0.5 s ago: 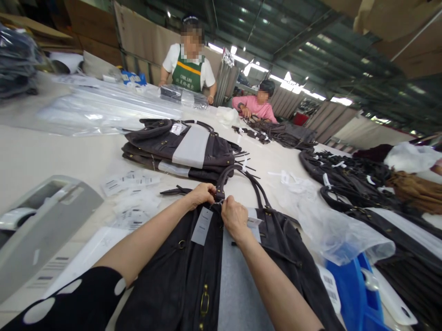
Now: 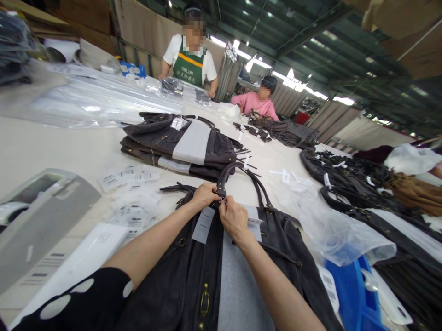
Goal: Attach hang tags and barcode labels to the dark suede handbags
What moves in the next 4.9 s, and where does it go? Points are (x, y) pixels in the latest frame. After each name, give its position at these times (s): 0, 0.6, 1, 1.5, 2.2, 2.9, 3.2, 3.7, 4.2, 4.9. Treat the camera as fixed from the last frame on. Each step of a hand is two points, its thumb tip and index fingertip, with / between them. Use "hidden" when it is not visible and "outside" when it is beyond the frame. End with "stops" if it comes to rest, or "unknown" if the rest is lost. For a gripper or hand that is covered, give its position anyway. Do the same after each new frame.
white hang tag: (253, 226) (253, 226) (253, 226) (253, 226) (253, 226) (253, 226) (253, 226) (233, 206) (222, 213) (214, 206)
left hand: (219, 198)/(216, 197) (214, 193)/(221, 193) (215, 196)/(221, 194) (214, 194)/(217, 193) (216, 199)/(221, 195) (216, 195)/(221, 195) (206, 190)/(208, 192) (207, 188)/(207, 190) (203, 188)/(206, 188) (207, 188)/(206, 189)
right hand: (223, 202)/(225, 202) (223, 197)/(226, 201) (223, 196)/(226, 201) (222, 196)/(225, 201) (223, 197)/(225, 202) (223, 196)/(225, 202) (223, 205)/(223, 204) (236, 211)/(231, 208) (220, 214)/(220, 206) (213, 199)/(212, 191)

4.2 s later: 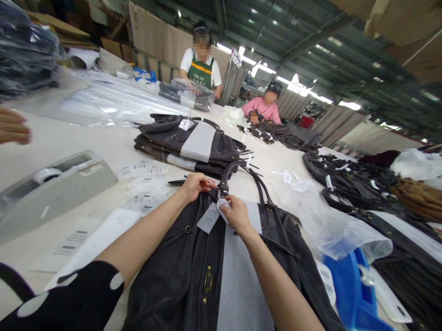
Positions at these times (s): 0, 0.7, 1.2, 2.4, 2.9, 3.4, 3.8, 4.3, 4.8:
white hang tag: (224, 209) (216, 201) (214, 197) (215, 198) (216, 198) (218, 201) (222, 206) (213, 201) (214, 191)
left hand: (208, 181)/(210, 182) (211, 180)/(210, 182) (210, 179)/(210, 181) (213, 185)/(214, 184) (211, 183)/(212, 182) (213, 194)/(214, 190) (214, 189)/(212, 190) (214, 199)/(208, 199) (215, 206)/(216, 201)
right hand: (222, 206)/(223, 199) (217, 192)/(216, 185) (216, 188)/(213, 187) (218, 188)/(214, 188) (220, 188)/(215, 188) (219, 192)/(222, 186) (222, 200)/(224, 200) (213, 204)/(216, 201) (213, 190)/(216, 191)

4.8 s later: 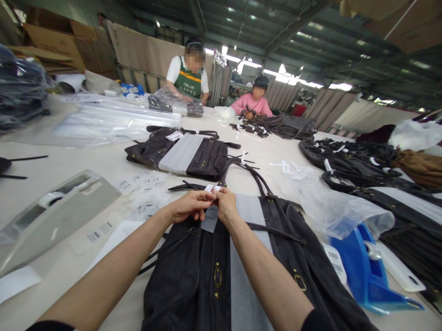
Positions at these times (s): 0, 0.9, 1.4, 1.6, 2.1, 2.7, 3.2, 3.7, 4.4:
dark suede handbag with white paper band: (247, 262) (247, 262) (247, 262) (247, 262) (248, 264) (247, 261) (247, 237) (179, 142) (175, 149)
white hang tag: (212, 191) (190, 188) (207, 214) (199, 221) (198, 222) (201, 220) (214, 177) hidden hidden
left hand: (213, 204)/(215, 200) (189, 191)/(191, 192) (207, 239)/(210, 226) (203, 248)/(203, 247) (171, 273)/(162, 272) (190, 293)/(183, 265) (182, 229)/(168, 204) (94, 74)/(72, 75) (229, 222)/(231, 209)
right hand: (211, 190)/(214, 190) (221, 194)/(224, 192) (219, 187)/(224, 186) (243, 201)/(245, 199) (337, 280)/(328, 274) (314, 264)/(309, 259) (350, 224)/(331, 214) (244, 131)/(242, 137) (298, 298)/(287, 290)

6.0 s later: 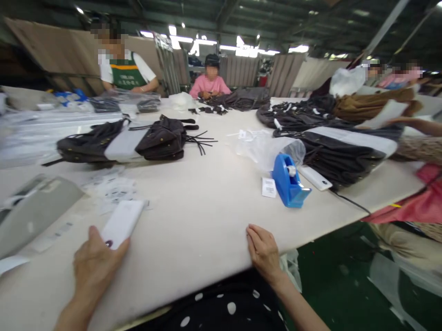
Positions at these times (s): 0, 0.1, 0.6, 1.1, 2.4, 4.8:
white power bank with black cable: (123, 223) (125, 227) (165, 236) (190, 210) (207, 208) (207, 208)
left hand: (127, 237)/(96, 230) (130, 237)/(100, 229) (164, 253)/(142, 233) (189, 222)/(175, 203) unknown
right hand: (251, 239)/(245, 229) (250, 239)/(246, 230) (249, 239)/(246, 230) (252, 239)/(247, 229) (255, 239)/(248, 229) (288, 218)/(284, 209)

